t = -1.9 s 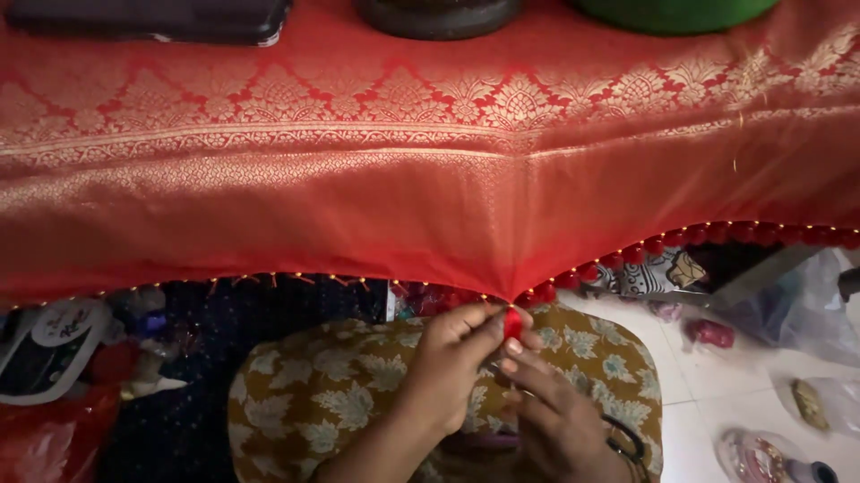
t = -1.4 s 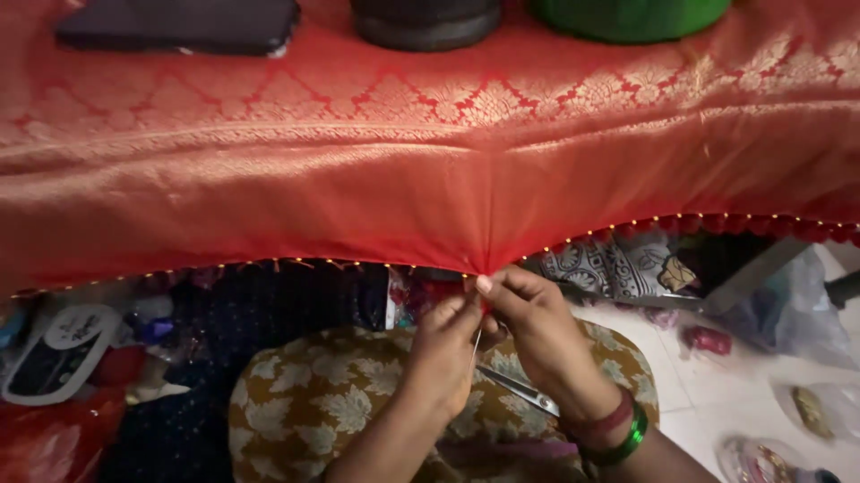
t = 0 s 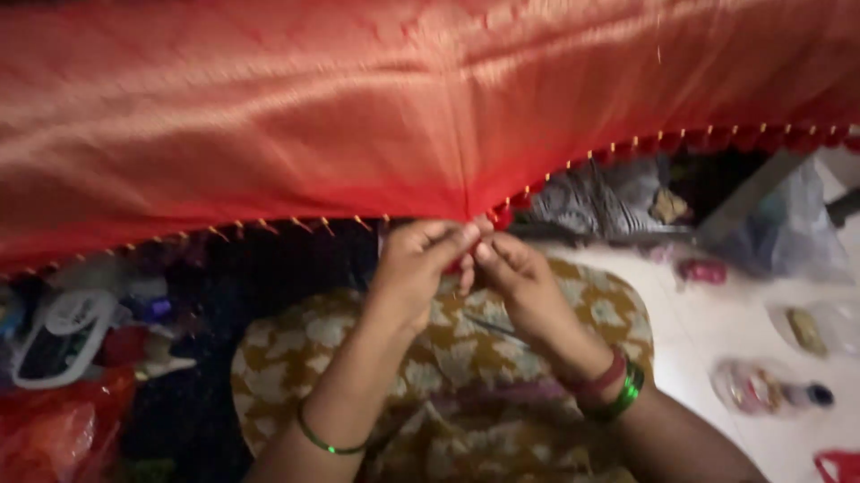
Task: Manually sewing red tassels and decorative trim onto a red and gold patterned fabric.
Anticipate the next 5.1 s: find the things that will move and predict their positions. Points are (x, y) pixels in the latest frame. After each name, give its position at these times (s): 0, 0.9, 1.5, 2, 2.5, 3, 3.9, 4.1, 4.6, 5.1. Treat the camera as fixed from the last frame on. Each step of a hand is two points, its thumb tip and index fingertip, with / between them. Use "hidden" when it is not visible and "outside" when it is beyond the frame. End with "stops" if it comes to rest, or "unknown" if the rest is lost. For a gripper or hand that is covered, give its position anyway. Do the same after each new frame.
pink plastic comb: (497, 393) (527, 232) (545, 320) (561, 238) (523, 254) (482, 395) stops
red and gold patterned fabric: (417, 94) (441, 131) (431, 117) (406, 90) (404, 94) (403, 93) (405, 102) (407, 108) (420, 105) (427, 104)
red thread tassel: (470, 248) (473, 235) (476, 236) (471, 240) (460, 247) (473, 245) (477, 251) (482, 254) (494, 259) (485, 248)
thin gold thread: (679, 62) (679, 62) (679, 62) (679, 62) (679, 62) (679, 62) (679, 62) (679, 62) (679, 62) (680, 98)
left hand: (472, 233)/(486, 236) (468, 216)/(484, 219) (469, 215)/(483, 220) (467, 229)/(481, 234) (462, 231)/(474, 239) (476, 256)/(482, 257) (478, 262)/(481, 255) (471, 269)/(464, 253) (488, 252)/(501, 253) (485, 249)/(487, 245)
right hand: (487, 250)/(469, 264) (559, 276)/(556, 261) (579, 312)/(562, 298) (587, 258)/(561, 232) (588, 256)/(552, 236) (507, 322)/(510, 307) (495, 239)/(488, 240) (486, 241)/(470, 259) (528, 261)/(511, 264) (648, 154)/(654, 150)

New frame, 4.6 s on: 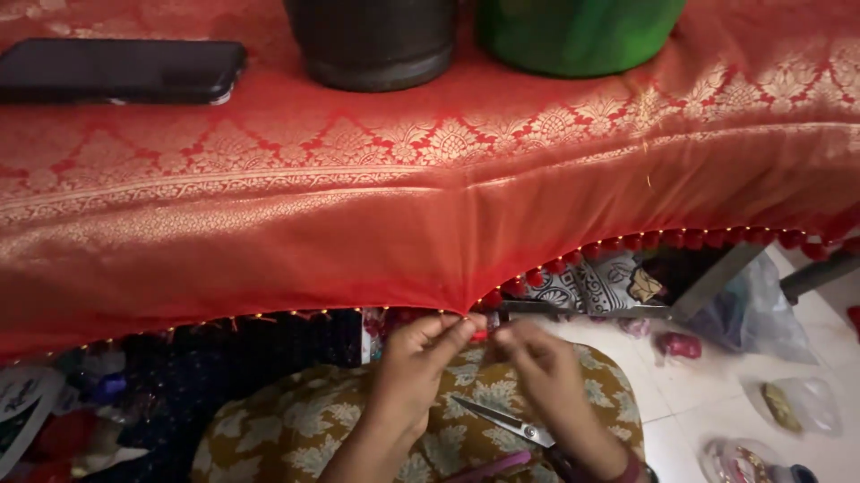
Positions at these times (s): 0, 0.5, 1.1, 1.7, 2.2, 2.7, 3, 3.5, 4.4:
red and gold patterned fabric: (403, 181) (410, 181) (396, 177) (388, 181) (389, 179) (388, 175) (368, 176) (363, 179) (385, 176)
red thread tassel: (478, 333) (470, 321) (450, 323) (472, 337) (461, 330) (449, 327) hidden hidden (396, 346)
thin gold thread: (648, 148) (645, 181) (560, 327) hidden hidden hidden hidden hidden hidden
left hand: (473, 326)/(485, 326) (470, 323)/(471, 318) (435, 310)/(449, 305) (460, 326)/(475, 325) (452, 321)/(467, 320) (446, 318)/(456, 314) (452, 330)/(459, 321) (416, 317)/(413, 300) (423, 334)/(422, 322)
right hand: (512, 332)/(494, 334) (623, 238)/(629, 235) (686, 364)/(654, 371) (532, 370)/(519, 348) (504, 418)/(489, 357) (486, 372)/(478, 360) (442, 309)/(432, 298) (417, 290)/(407, 278) (429, 325)/(411, 308)

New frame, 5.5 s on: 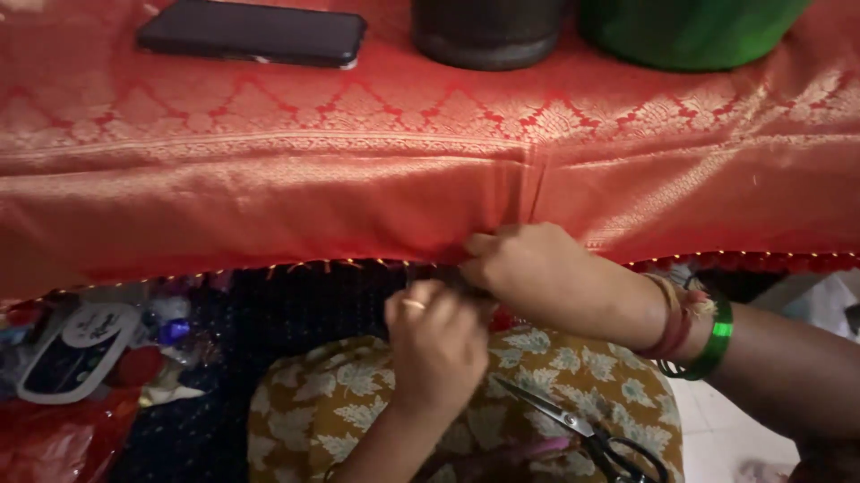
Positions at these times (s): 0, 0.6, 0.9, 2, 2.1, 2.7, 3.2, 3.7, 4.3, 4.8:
red thread tassel: hidden (480, 315) (495, 314) (509, 300) (512, 299) (499, 299) (505, 302) (510, 306) stops
thin gold thread: hidden (508, 298) (486, 320) (516, 306) (519, 307) hidden hidden (512, 308) stops
left hand: (488, 309)/(478, 307) (505, 312)/(497, 302) (476, 286)/(477, 292) (516, 321)/(515, 313) (513, 323)/(516, 314) (498, 311)/(497, 313) (511, 325)/(508, 324) (527, 343)/(521, 330) (501, 319)/(499, 316) (493, 303)/(485, 308)
right hand: (497, 292)/(489, 284) (523, 299)/(512, 302) (520, 303)/(513, 305) (543, 326)/(534, 315) (553, 327)/(537, 315) (523, 322)/(508, 300) (534, 315)/(532, 303) (526, 322)/(522, 323) (543, 315)/(533, 301) (555, 320)/(533, 303)

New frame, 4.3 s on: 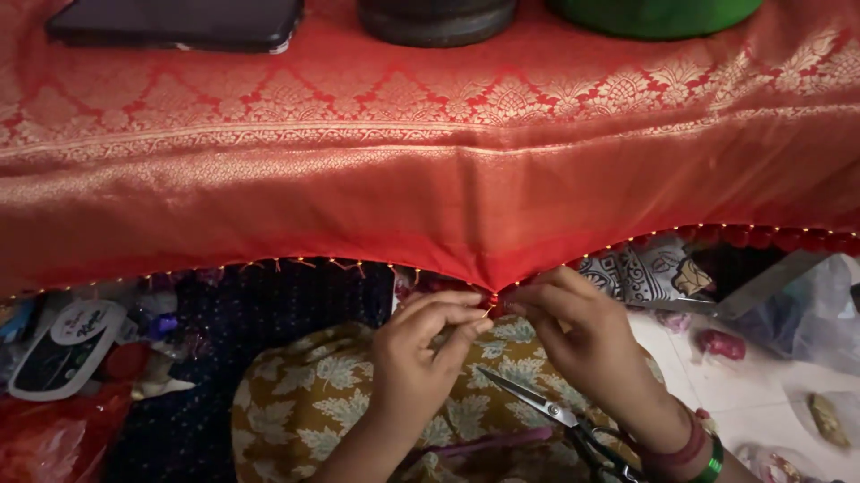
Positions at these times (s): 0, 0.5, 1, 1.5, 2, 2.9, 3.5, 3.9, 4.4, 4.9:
black-handled metal scissors: (563, 416) (563, 416) (563, 416) (563, 416) (563, 416) (563, 416) (594, 444) (616, 405) (580, 372) (625, 361)
red and gold patterned fabric: (430, 154) (428, 154) (431, 156) (429, 157) (432, 154) (425, 145) (458, 144) (423, 136) (422, 132) (432, 130)
red thread tassel: (492, 305) (490, 308) hidden hidden hidden (491, 299) (497, 261) (480, 269) (490, 276) (494, 270)
thin gold thread: (494, 303) (494, 299) hidden hidden hidden hidden hidden (472, 275) (475, 281) (475, 285)
left hand: (478, 318)/(476, 315) (474, 298)/(465, 304) (498, 321)/(498, 311) (466, 309)/(465, 305) (494, 325)/(490, 317) (481, 328)/(476, 328) (491, 282)/(485, 282) (458, 283)/(456, 288) (457, 295)/(453, 299) (470, 310)/(472, 281)
right hand: (526, 312)/(514, 298) (540, 317)/(514, 300) (519, 310)/(510, 292) (494, 316)/(481, 288) (521, 330)/(508, 310) (501, 346)/(490, 332) outside/(635, 474) (648, 468)/(642, 469) (626, 449)/(628, 444) (664, 445)/(672, 404)

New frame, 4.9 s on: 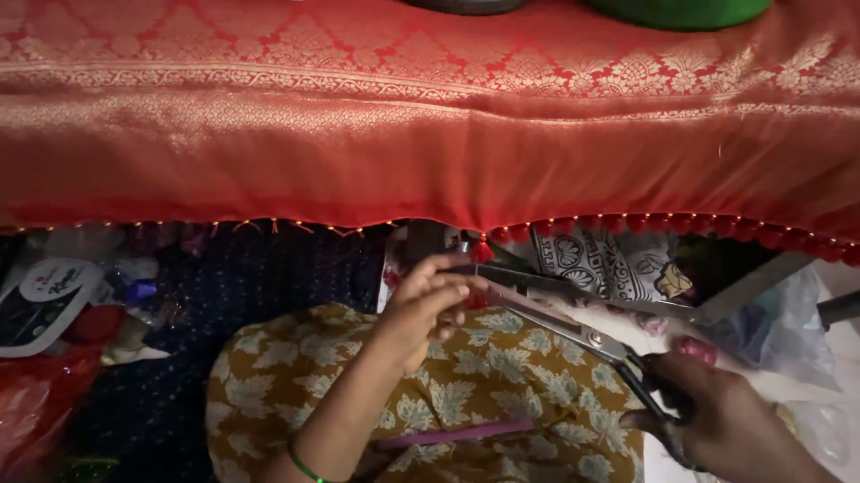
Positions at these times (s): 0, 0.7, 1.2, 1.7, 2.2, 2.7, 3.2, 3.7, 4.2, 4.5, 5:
black-handled metal scissors: (602, 345) (619, 293) (617, 294) (554, 374) (534, 380) (560, 391) (560, 391) (559, 388) (621, 385) (590, 320) (559, 295)
red and gold patterned fabric: (430, 110) (423, 106) (426, 104) (462, 143) (462, 143) (462, 143) (462, 143) (435, 114) (428, 109) (434, 108) (436, 108)
red thread tassel: (482, 251) (474, 251) (480, 256) (485, 230) (485, 230) (485, 230) (485, 230) (483, 230) (477, 243) stops
clear plastic bead container: (718, 453) (718, 453) (718, 453) (718, 453) (718, 453) (727, 450) (663, 460) (636, 461) stops
left hand: (458, 288)/(460, 262) (457, 285)/(459, 282) (454, 292)/(456, 287) (411, 330)/(418, 316) (479, 372)/(476, 367) (459, 332)/(457, 324) (466, 225)/(465, 205) (487, 245)/(479, 240) (483, 240)/(488, 236) (482, 258)/(489, 260) (473, 263)/(479, 264)
right hand: (634, 424)/(644, 387) (693, 378)/(694, 306) (690, 356)/(692, 320) (594, 405)/(583, 378) (557, 391)/(543, 369) (743, 459)/(749, 462) (658, 417)/(659, 411) (603, 460)/(598, 408) (632, 437)/(641, 413) (632, 408)/(648, 358) (601, 365)/(624, 317)

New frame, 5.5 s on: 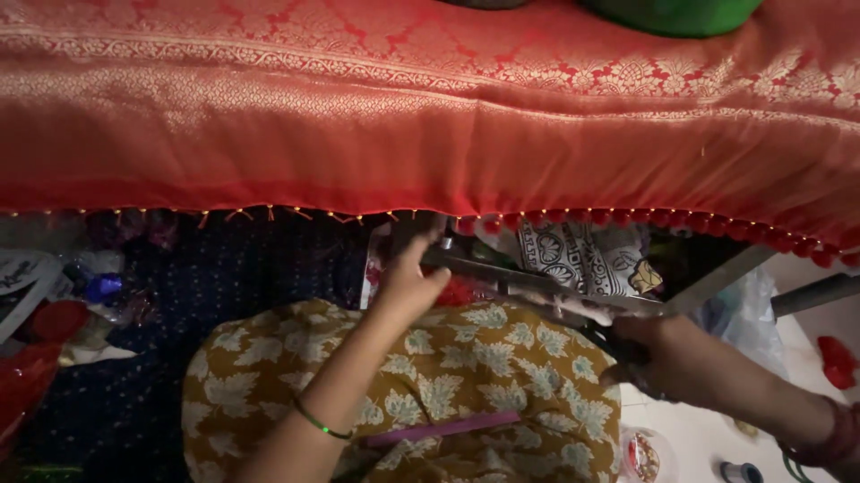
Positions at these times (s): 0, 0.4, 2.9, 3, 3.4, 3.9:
black-handled metal scissors: (571, 305) (579, 392) hidden (628, 228) stops
black stone mortar: (481, 4) hidden outside outside outside outside
red and gold patterned fabric: (430, 107) (437, 111) (495, 87) stops
red thread tassel: (465, 227) (480, 242) hidden hidden hidden hidden
left hand: (457, 271)/(453, 245) (474, 220)/(486, 230) outside outside outside (645, 11)/(627, 16)
right hand: (602, 375)/(610, 352) (601, 438)/(601, 420) unknown

